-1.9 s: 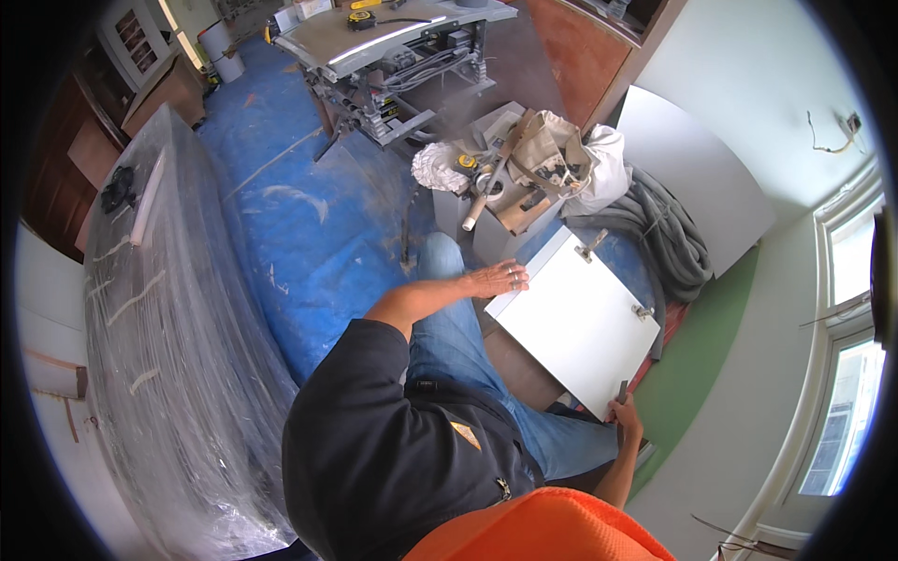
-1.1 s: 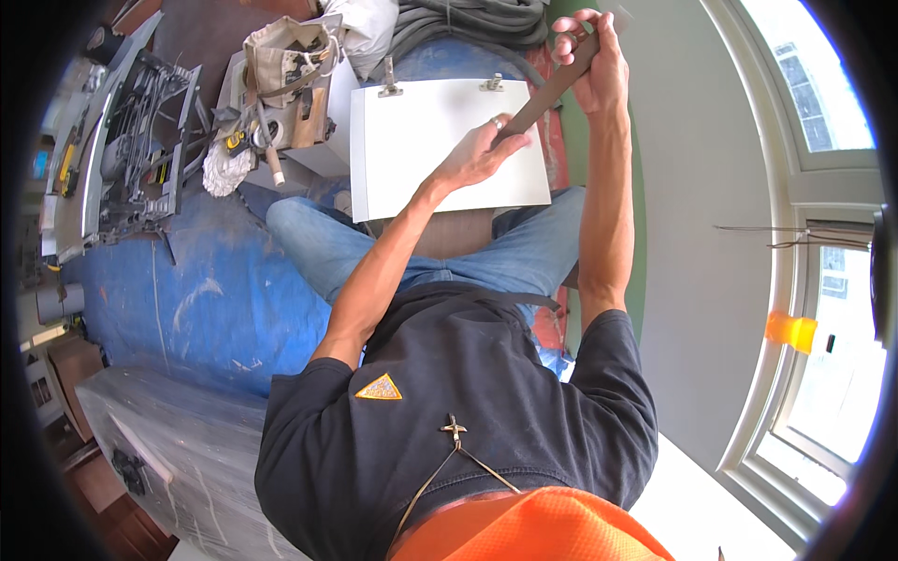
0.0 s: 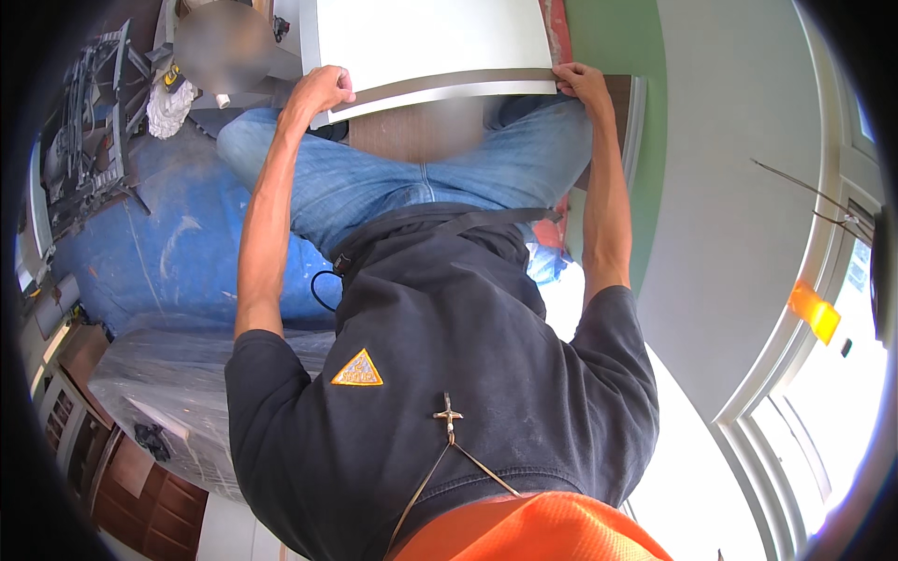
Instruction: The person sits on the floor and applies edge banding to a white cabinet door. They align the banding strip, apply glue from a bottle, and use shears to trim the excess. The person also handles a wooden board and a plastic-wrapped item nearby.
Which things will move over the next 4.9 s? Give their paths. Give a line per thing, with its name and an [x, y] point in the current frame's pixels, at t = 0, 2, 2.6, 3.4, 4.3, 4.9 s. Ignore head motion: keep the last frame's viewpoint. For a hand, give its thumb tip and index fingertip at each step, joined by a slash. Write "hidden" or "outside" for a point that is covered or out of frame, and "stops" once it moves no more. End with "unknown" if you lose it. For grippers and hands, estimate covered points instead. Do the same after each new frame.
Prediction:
brown edge banding strip: [446, 80] [463, 94] [468, 89] [453, 88] [479, 79] [479, 79]
plastic bottle of amber glue: [818, 316] [818, 316] [822, 322] [816, 265] [650, 72] [615, 61]
left hand: [350, 99]/[344, 93] [421, 89]/[415, 84] [428, 86]/[426, 82] [425, 89]/[422, 81] [465, 86]/[460, 82] [464, 87]/[460, 85]
right hand: [557, 68]/[556, 71] [539, 87]/[549, 76] [797, 350]/[833, 312] [818, 310]/[827, 266] [643, 59]/[652, 51] [618, 53]/[616, 44]

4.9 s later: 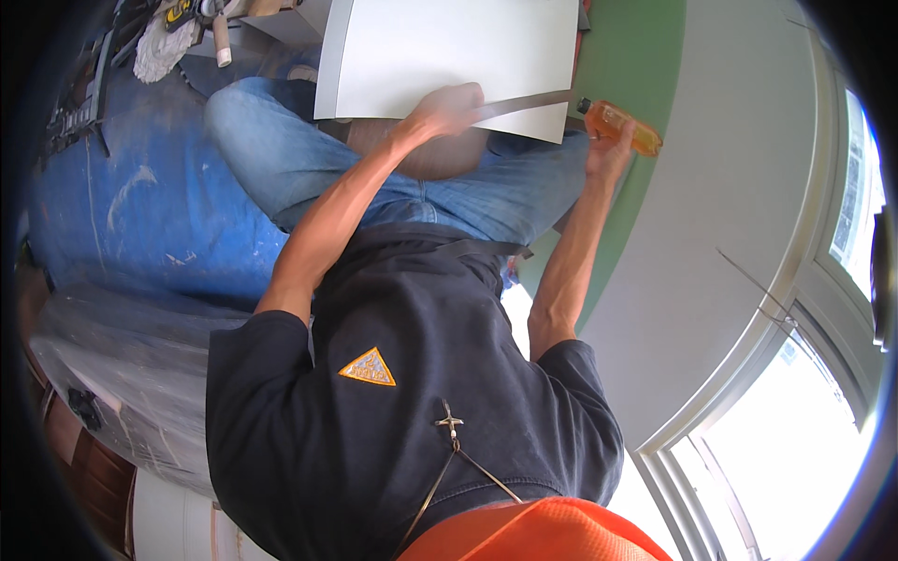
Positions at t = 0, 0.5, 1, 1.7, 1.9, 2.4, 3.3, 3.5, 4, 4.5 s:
plastic bottle of amber glue: [623, 126] [619, 122] [618, 120] [606, 102] [610, 102] [604, 101] [612, 105] [622, 106] [593, 98] [596, 97]
right hand: [630, 123]/[630, 111] [625, 117]/[623, 106] [623, 113]/[626, 106] [586, 91]/[597, 89] [593, 92]/[607, 89] [589, 92]/[598, 87] [595, 94]/[608, 92] [604, 92]/[614, 90] [575, 91]/[585, 86] [575, 90]/[587, 86]

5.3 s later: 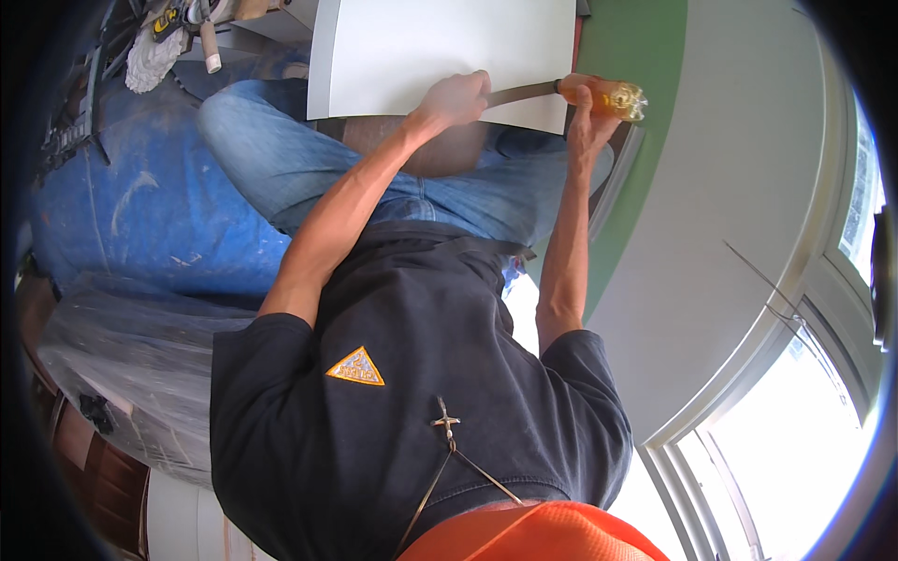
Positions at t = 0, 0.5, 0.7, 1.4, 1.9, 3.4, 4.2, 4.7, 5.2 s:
plastic bottle of amber glue: [605, 97] [577, 86] [608, 82] [609, 86] [632, 98] [580, 87] [570, 81] [558, 79] [588, 81]
right hand: [584, 87]/[595, 81] [558, 82]/[570, 77] [580, 74]/[595, 72] [579, 79]/[589, 77] [614, 83]/[626, 82] [558, 83]/[573, 80] [542, 79]/[555, 75] [537, 75]/[556, 70] [555, 76]/[574, 73]

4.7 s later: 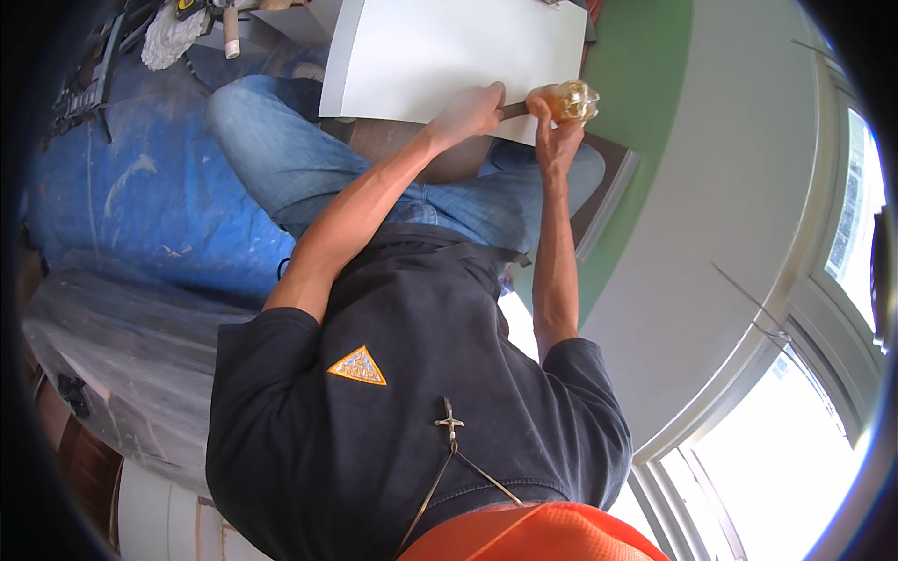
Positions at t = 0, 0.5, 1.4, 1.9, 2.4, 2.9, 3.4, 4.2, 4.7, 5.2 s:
plastic bottle of amber glue: [564, 101] [592, 105] [595, 98] [622, 97] [598, 122] [572, 106] [561, 104] [584, 107] [595, 112] [582, 107]
left hand: [499, 111]/[495, 106] [499, 112]/[492, 109] [503, 112]/[494, 107] [499, 112]/[494, 107] [507, 106]/[505, 103] [525, 112]/[500, 101] [510, 110]/[499, 102] [503, 115]/[494, 102] [491, 111]/[489, 104] [494, 111]/[490, 104]
right hand: [545, 96]/[563, 92] [562, 98]/[579, 96] [577, 90]/[595, 89] [601, 90]/[617, 90] [586, 113]/[603, 107] [544, 102]/[559, 99] [542, 101]/[559, 95] [558, 105]/[574, 102] [578, 102]/[591, 97] [557, 100]/[569, 98]

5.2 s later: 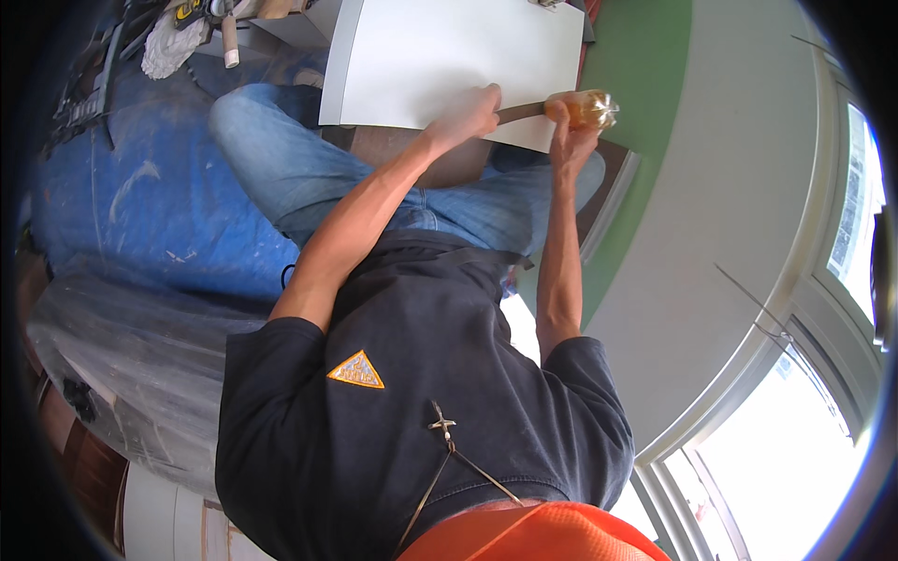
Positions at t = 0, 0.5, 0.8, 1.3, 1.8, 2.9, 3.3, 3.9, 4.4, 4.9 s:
plastic bottle of amber glue: [581, 109] [570, 104] [584, 102] [566, 108] [581, 109] [575, 113] [571, 103] [555, 101] [578, 109] [600, 106]
left hand: [493, 115]/[489, 108] [492, 114]/[488, 109] [492, 116]/[488, 110] [491, 115]/[486, 111] [491, 115]/[484, 109] [478, 114]/[482, 103] [481, 109]/[480, 99] [480, 110]/[479, 101] [481, 110]/[478, 102] [478, 116]/[472, 104]
right hand: [555, 103]/[568, 101] [549, 100]/[566, 95] [560, 97]/[575, 94] [548, 104]/[564, 100] [555, 105]/[571, 103] [545, 107]/[564, 106] [544, 99]/[560, 96] [530, 101]/[551, 96] [551, 102]/[568, 100] [577, 96]/[597, 95]

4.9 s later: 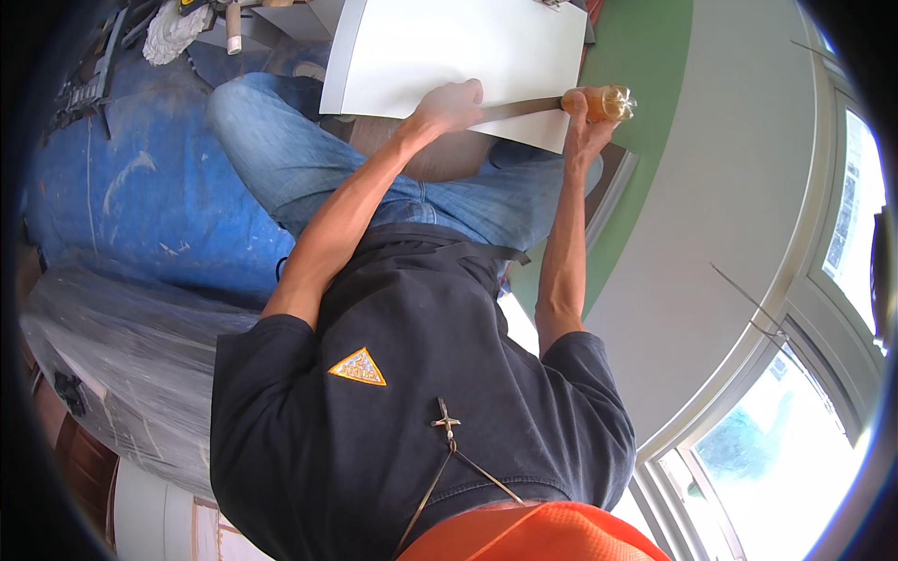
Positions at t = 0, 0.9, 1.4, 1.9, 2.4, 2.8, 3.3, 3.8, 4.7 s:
plastic bottle of amber glue: [599, 104] [557, 113] [533, 105] [553, 96] [575, 107] [570, 104] [549, 99] [540, 108] [555, 104]
right hand: [577, 93]/[597, 93] [534, 106]/[551, 102] [511, 103]/[532, 98] [527, 94]/[550, 92] [543, 101]/[565, 98] [539, 99]/[560, 96] [528, 96]/[556, 91] [516, 104]/[532, 102] [528, 99]/[543, 96]

